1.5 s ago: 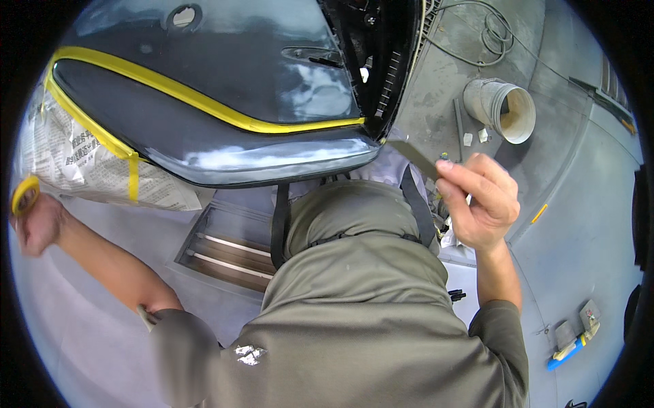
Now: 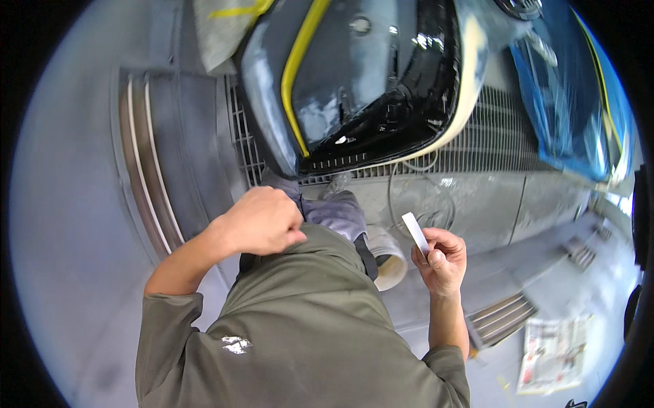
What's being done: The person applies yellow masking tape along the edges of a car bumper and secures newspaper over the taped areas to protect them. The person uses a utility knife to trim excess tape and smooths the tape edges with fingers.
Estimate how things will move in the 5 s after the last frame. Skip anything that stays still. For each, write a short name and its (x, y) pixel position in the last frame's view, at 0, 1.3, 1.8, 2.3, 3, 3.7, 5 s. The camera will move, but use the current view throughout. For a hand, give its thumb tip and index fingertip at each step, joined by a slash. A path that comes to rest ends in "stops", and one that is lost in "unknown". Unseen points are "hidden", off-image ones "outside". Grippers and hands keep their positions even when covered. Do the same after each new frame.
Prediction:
left hand: (297, 238)/(282, 231) (392, 176)/(358, 163) (377, 151)/(345, 142) (378, 151)/(345, 144) (378, 151)/(348, 143) (378, 152)/(348, 144) (390, 157)/(346, 147)
right hand: (434, 257)/(423, 230) (295, 130)/(285, 150) (301, 129)/(295, 147) (302, 132)/(294, 150) (298, 125)/(295, 146) (289, 123)/(295, 143) (282, 105)/(285, 131)

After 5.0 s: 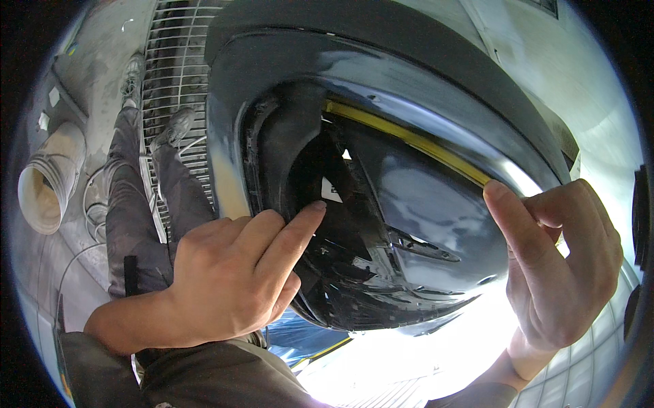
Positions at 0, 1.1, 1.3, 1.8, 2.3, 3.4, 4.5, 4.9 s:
flat metal utility knife blade: hidden (524, 218) (528, 223) (535, 233) hidden hidden hidden hidden
left hand: (278, 270)/(315, 204) (260, 259)/(313, 202) (257, 258)/(312, 201) (256, 257)/(309, 202) (272, 264)/(312, 206) (284, 268)/(316, 207) stops
right hand: (513, 204)/(492, 182) (536, 246)/(538, 221) (539, 254)/(542, 227) (540, 260)/(551, 234) (541, 287)/(559, 260) (453, 169)/(433, 147) (433, 155)/(410, 134) (471, 201)/(465, 170)

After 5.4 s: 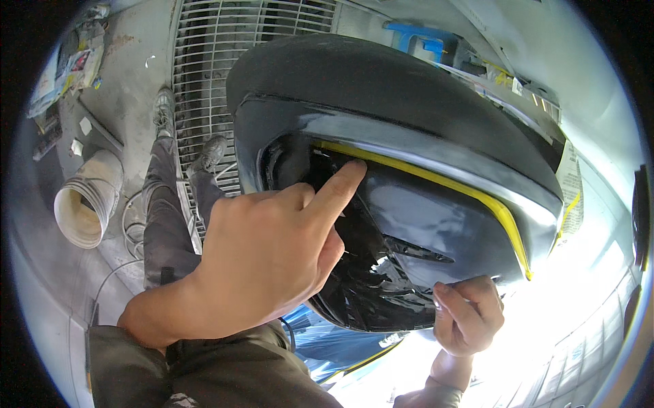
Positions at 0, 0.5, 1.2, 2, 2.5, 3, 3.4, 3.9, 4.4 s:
flat metal utility knife blade: (425, 297) (417, 290) (417, 281) (417, 289) (283, 338) (340, 224) (343, 213) (345, 213) (342, 209)
small roll of yellow masking tape: hidden hidden hidden hidden (209, 310) (189, 243) (201, 232) (207, 231) (203, 226)
left hand: (311, 222)/(354, 162) (295, 222)/(352, 152) (285, 215)/(345, 168) (298, 243)/(328, 185) (281, 346)/(278, 326) (231, 262)/(302, 209) (233, 237)/(316, 205) (241, 238)/(321, 205) (240, 245)/(315, 201)
right hand: (434, 293)/(438, 287) (424, 292)/(429, 285) (426, 288)/(431, 282) (428, 298)/(438, 290) (289, 345)/(302, 328) (315, 259)/(353, 234) (316, 236)/(356, 213) (318, 235)/(356, 216) (307, 231)/(345, 207)

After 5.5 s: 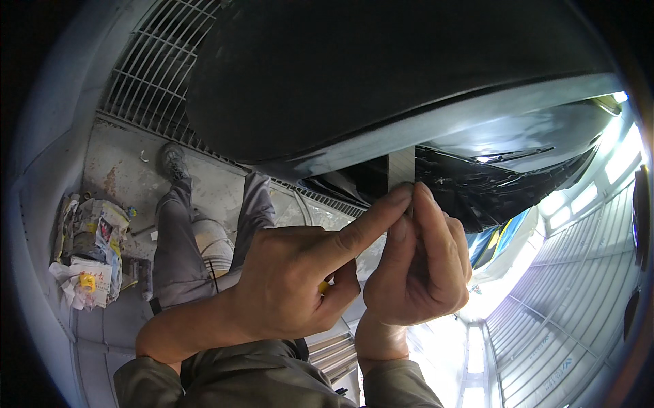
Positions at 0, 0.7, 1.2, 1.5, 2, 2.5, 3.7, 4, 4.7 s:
flat metal utility knife blade: (402, 171) (405, 168) (399, 170) (418, 189) (431, 223) (454, 219) (433, 212) (431, 211) (426, 204)
small roll of yellow masking tape: (323, 287) (321, 283) (324, 288) (312, 268) hidden hidden hidden hidden hidden
left hand: (338, 259)/(392, 186) (347, 257)/(388, 180) (342, 261)/(385, 185) (341, 227)/(357, 188) (326, 142)/(354, 111) (306, 140)/(327, 117) (315, 135)/(346, 113) (321, 146)/(342, 114) (331, 150)/(342, 109)
right hand: (395, 210)/(416, 182) (401, 210)/(416, 179) (395, 215)/(409, 186) (412, 232)/(427, 209) (438, 242)/(454, 240) (459, 232)/(473, 230) (446, 228)/(455, 226) (445, 226)/(454, 223) (435, 223)/(447, 216)

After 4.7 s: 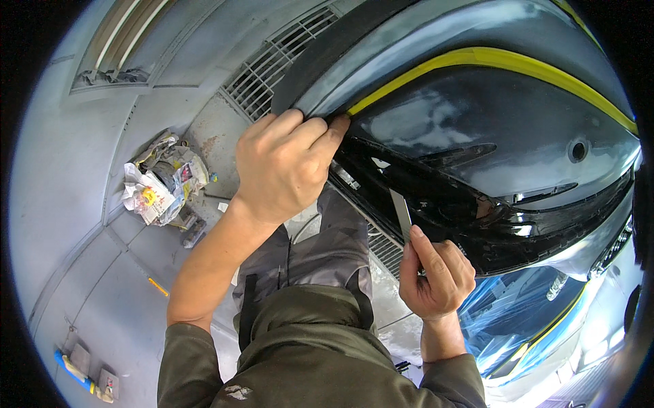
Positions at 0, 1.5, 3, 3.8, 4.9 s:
flat metal utility knife blade: (402, 214) (398, 212) (349, 152) (378, 281) (465, 262)
left hand: (327, 140)/(341, 120) (324, 141)/(346, 122) (313, 174)/(318, 152) (201, 199)/(199, 196) (282, 193)/(276, 165)
right hand: (412, 242)/(414, 227) (413, 237)/(409, 222) (361, 185)/(356, 161) (390, 307)/(399, 292) (479, 283)/(482, 260)

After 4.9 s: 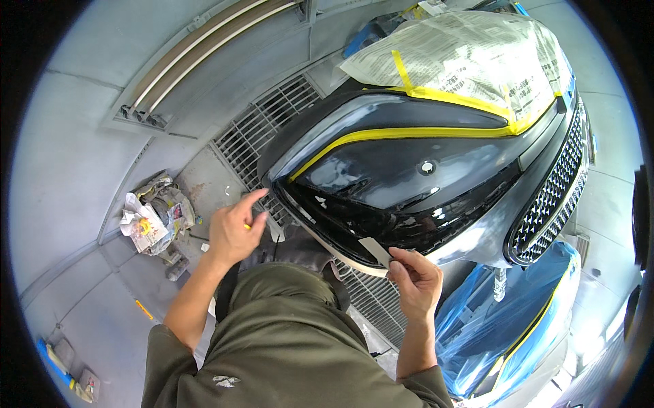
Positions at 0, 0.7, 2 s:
flat metal utility knife blade: (376, 252) (351, 241) (311, 343)
small roll of yellow masking tape: (247, 226) (288, 241) (261, 324)
left hand: (263, 217)/(260, 199) (322, 263)/(341, 240) (285, 337)/(300, 326)
right hand: (389, 265)/(389, 250) (343, 264)/(353, 245) (296, 348)/(299, 343)

